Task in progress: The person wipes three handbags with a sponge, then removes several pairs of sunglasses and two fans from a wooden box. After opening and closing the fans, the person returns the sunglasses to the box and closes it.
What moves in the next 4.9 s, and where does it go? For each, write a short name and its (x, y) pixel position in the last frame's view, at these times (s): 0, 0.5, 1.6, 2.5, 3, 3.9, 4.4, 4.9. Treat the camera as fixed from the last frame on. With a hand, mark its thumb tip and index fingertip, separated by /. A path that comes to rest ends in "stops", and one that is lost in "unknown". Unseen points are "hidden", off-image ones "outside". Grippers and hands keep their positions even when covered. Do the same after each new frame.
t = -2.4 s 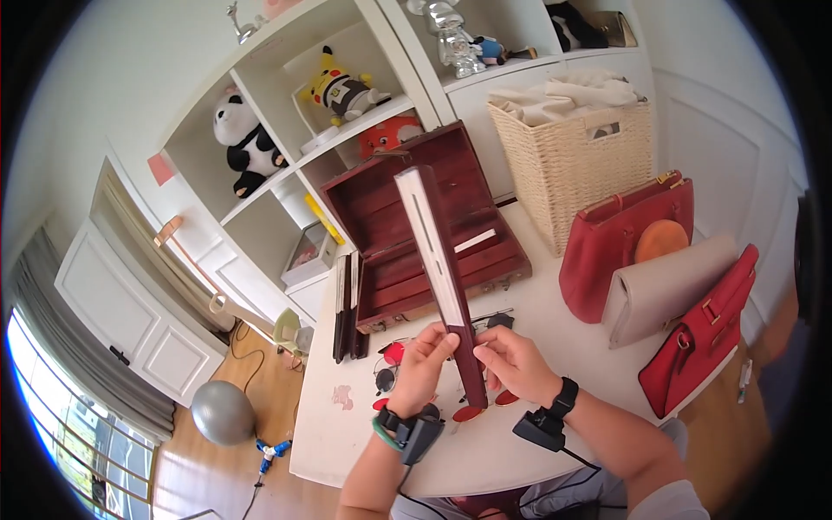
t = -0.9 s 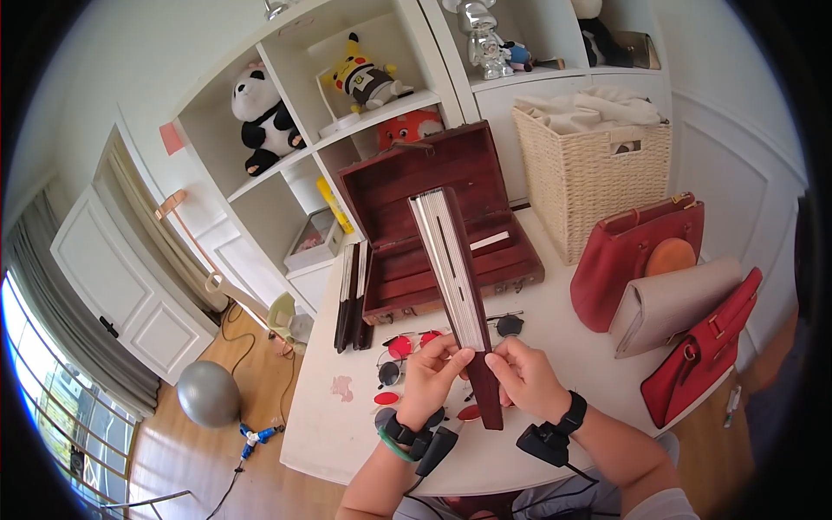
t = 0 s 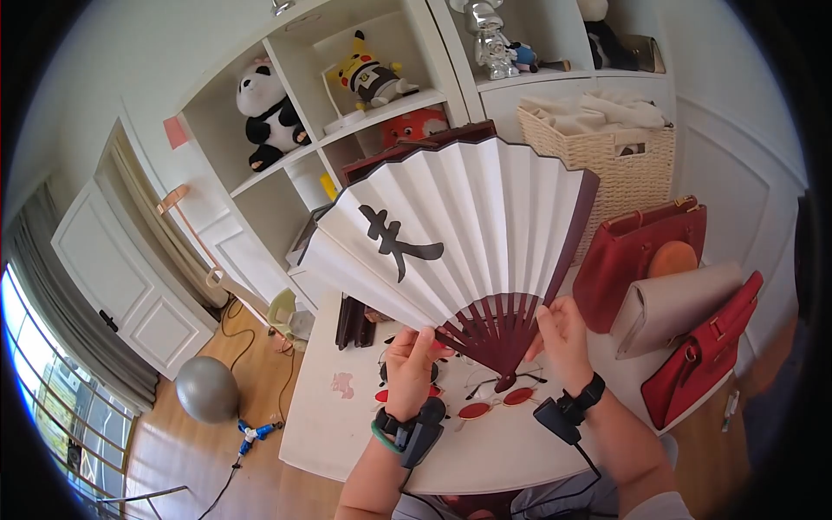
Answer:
white folding fan with dark maroon ribs: (462, 253) (467, 224) (463, 286) (458, 307) (467, 321) (487, 330) (493, 330) (532, 314)
left hand: (425, 328)/(436, 320) (409, 323)/(419, 316) (438, 338)/(462, 328) (450, 338)/(462, 328) (460, 339)/(475, 332) (477, 349)/(491, 345) (487, 358)/(502, 350) (507, 391)/(502, 357)
right hand: (542, 309)/(548, 312) (545, 306)/(545, 302) (495, 368)/(488, 345) (494, 371)/(487, 341) (492, 366)/(493, 348) (514, 337)/(511, 343) (506, 347)/(508, 342) (537, 314)/(535, 304)

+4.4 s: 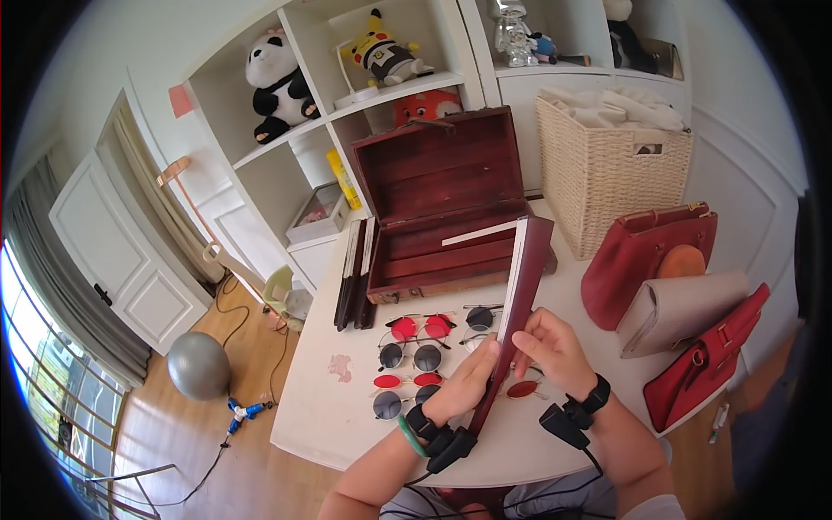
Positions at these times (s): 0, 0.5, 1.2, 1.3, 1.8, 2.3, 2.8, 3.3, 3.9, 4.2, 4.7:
white folding fan with dark maroon ribs: (512, 318) (555, 304) (359, 245) (355, 247) (368, 248) (367, 251) (397, 239) stops
white folding fan with red-brown ribs: (455, 240) (455, 240) (455, 240) (455, 240) (455, 240) (455, 240) (455, 240) (455, 240) (465, 242) (467, 239) (446, 180)
left hand: (498, 347)/(511, 340) (517, 383)/(512, 347) (354, 308)/(341, 293) (349, 298)/(334, 284) (361, 286)/(349, 264) (365, 295)/(355, 274) (430, 255)/(424, 229) (459, 246)/(463, 227) (462, 253)/(464, 230) (470, 246)/(468, 234) (476, 166)/(472, 159)
right hand: (519, 337)/(521, 333) (554, 305)/(551, 295) (558, 301)/(549, 294) (558, 300)/(549, 295) (550, 304)/(540, 302) unknown

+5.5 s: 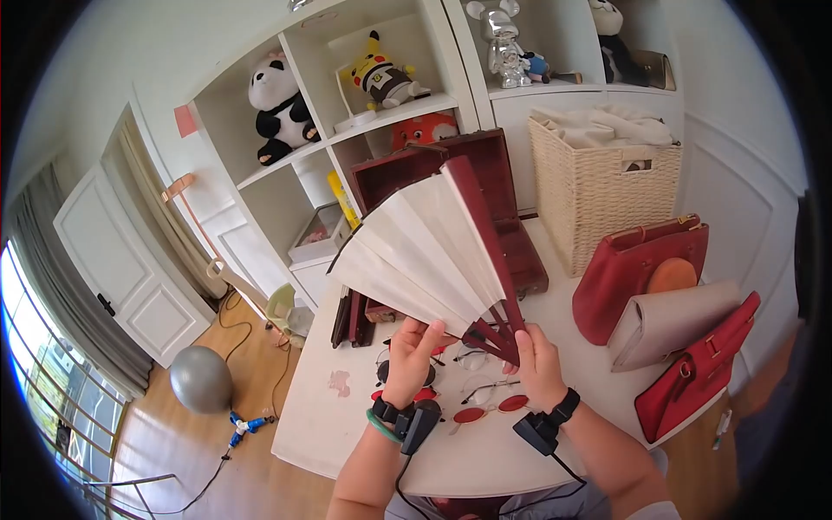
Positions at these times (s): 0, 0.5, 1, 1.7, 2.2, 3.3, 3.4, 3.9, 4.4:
white folding fan with red-brown ribs: (435, 260) (471, 234) (440, 319) (445, 307) (470, 248) (484, 221) (485, 222) (475, 251) (453, 287)
left hand: (439, 323)/(445, 314) (420, 315)/(428, 307) (450, 330)/(429, 308) (439, 325)/(450, 315) (415, 317)/(423, 312) (394, 310)/(404, 306) (392, 310)/(403, 306) (386, 308)/(411, 304) (421, 340)/(433, 323)
right hand: (521, 331)/(509, 334) (541, 319)/(539, 328) (488, 371)/(466, 359) (493, 358)/(490, 370) (538, 318)/(537, 324) (544, 313)/(540, 306) (544, 314)/(540, 307) (512, 343)/(513, 329) (483, 384)/(479, 359)

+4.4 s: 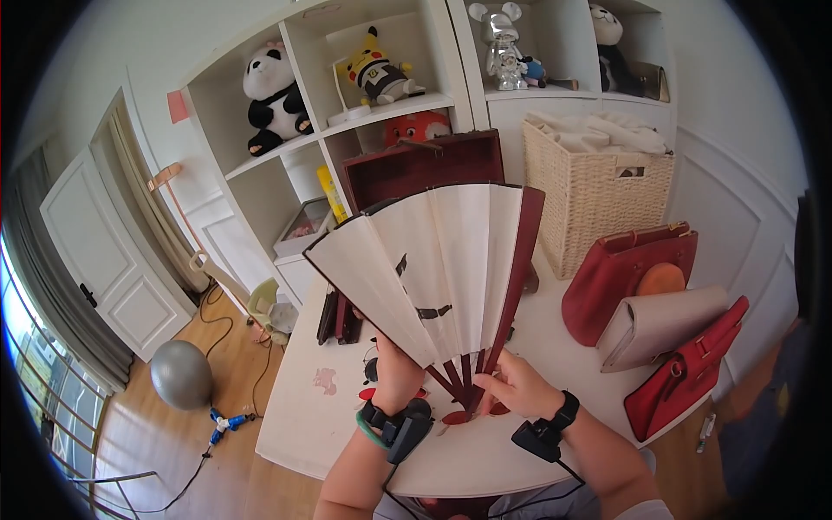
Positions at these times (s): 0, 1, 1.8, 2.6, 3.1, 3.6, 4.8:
white folding fan with dark maroon ribs: (342, 315) (342, 315) (342, 315) (342, 315) (342, 315) (342, 315) (370, 248)
white folding fan with red-brown ribs: (442, 286) (478, 327) (483, 336) (515, 333) (534, 320) (448, 255) (459, 249)
left hand: (414, 337)/(425, 320) (453, 331)/(470, 323) (457, 331)/(489, 336) (508, 377)/(502, 330) (484, 373)/(486, 331) (415, 288)/(409, 266) (356, 278)/(324, 268)
right hand: (477, 382)/(472, 358) (479, 377)/(470, 352) (494, 357)/(476, 353) (489, 356)/(486, 353) (534, 311)/(527, 316) (539, 309)/(528, 308) (517, 326)/(514, 331)

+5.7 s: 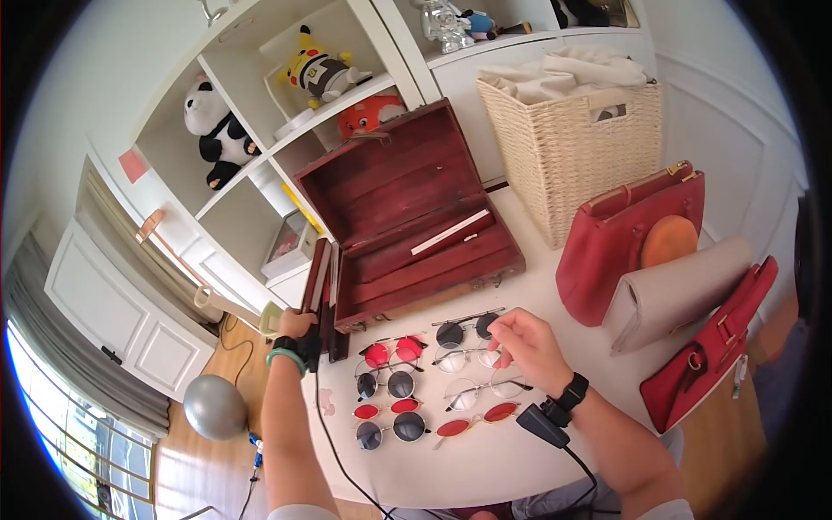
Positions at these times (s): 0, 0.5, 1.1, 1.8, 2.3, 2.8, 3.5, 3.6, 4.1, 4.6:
white folding fan with dark maroon ribs: (313, 286) (383, 253) (445, 227) (448, 240) (447, 243) (445, 244) (445, 248) (445, 248) (443, 245) (435, 248)
left hand: (315, 320)/(303, 318) (347, 301)/(344, 267) (421, 270)/(415, 251) (418, 277)/(413, 264) (413, 281)/(412, 265) (414, 281)/(411, 264) (425, 270)/(415, 257) (424, 267)/(414, 255) (422, 265)/(414, 254) (350, 256)/(341, 245)
right hand: (495, 330)/(494, 333) (492, 333)/(491, 336) (492, 333)/(489, 335) (488, 337)/(485, 341) (486, 340)/(484, 343) (483, 345)/(482, 347) stops

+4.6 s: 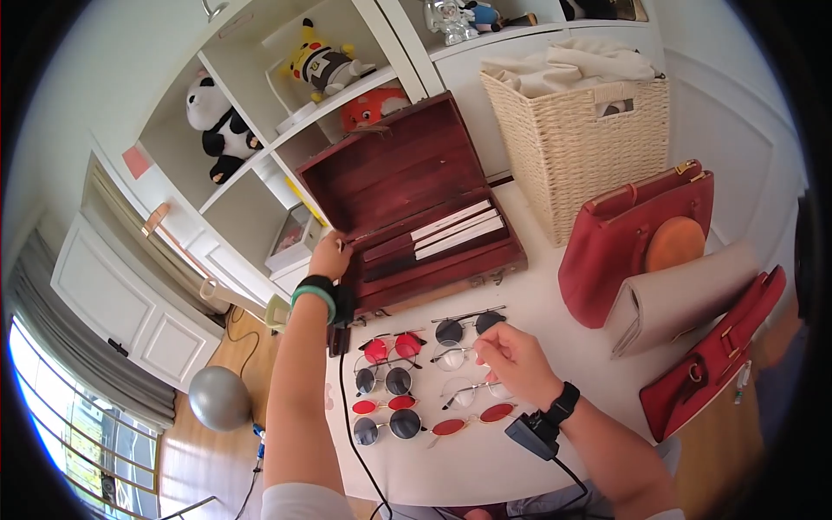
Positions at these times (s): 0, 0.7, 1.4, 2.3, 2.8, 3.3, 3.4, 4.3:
folding fan with black ribs: (324, 289) (317, 290) (396, 249) (453, 256) (455, 254) (447, 266) (445, 275) (445, 275)
left hand: (351, 250)/(343, 239) (322, 321)/(317, 319) (346, 282)/(347, 282) (404, 285)/(402, 267) (405, 284)/(399, 267) (391, 272)/(383, 257) (370, 264)/(360, 254) (330, 304)/(323, 309)

